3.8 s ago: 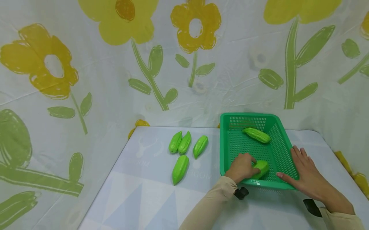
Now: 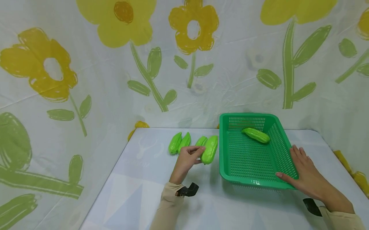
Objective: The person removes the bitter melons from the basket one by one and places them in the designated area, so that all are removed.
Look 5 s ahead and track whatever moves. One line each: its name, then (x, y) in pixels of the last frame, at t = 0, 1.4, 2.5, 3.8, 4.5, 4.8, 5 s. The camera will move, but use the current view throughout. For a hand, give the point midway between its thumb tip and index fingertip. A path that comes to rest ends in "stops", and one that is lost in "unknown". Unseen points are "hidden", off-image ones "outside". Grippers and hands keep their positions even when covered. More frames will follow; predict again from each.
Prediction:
green bitter melon: (209, 149) (175, 152) (169, 163) (169, 167) stops
left hand: (205, 149) (170, 152) (163, 162) (163, 166) stops

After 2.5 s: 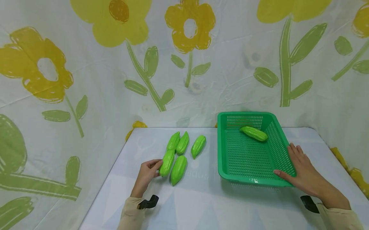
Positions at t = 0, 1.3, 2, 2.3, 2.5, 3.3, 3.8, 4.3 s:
left hand: (161, 162) (161, 166) (161, 166) (162, 166) (160, 165) (162, 147) (180, 129) (202, 115)

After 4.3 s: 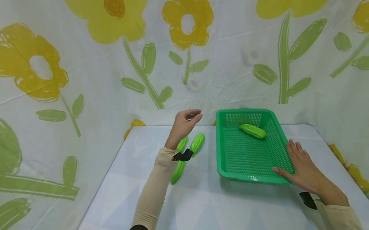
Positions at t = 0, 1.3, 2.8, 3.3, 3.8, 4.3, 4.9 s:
left hand: (201, 113) (255, 123) (252, 131) (250, 133) (249, 135) stops

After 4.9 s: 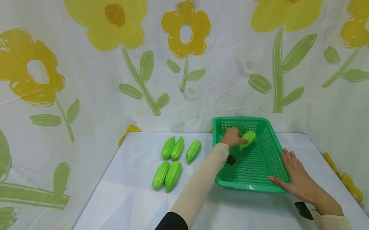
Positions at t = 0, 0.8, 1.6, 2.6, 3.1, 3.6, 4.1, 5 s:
green bitter melon: (247, 140) (244, 135) (235, 132) (215, 138) (207, 144) (202, 149) (198, 153) (194, 164)
left hand: (244, 144) (241, 135) (230, 133) (210, 139) (202, 145) (196, 150) (193, 154) (188, 165)

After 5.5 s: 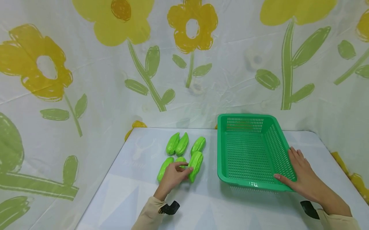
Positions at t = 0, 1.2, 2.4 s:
green bitter melon: (195, 166) (195, 172) (194, 175)
left hand: (190, 168) (190, 173) (189, 176)

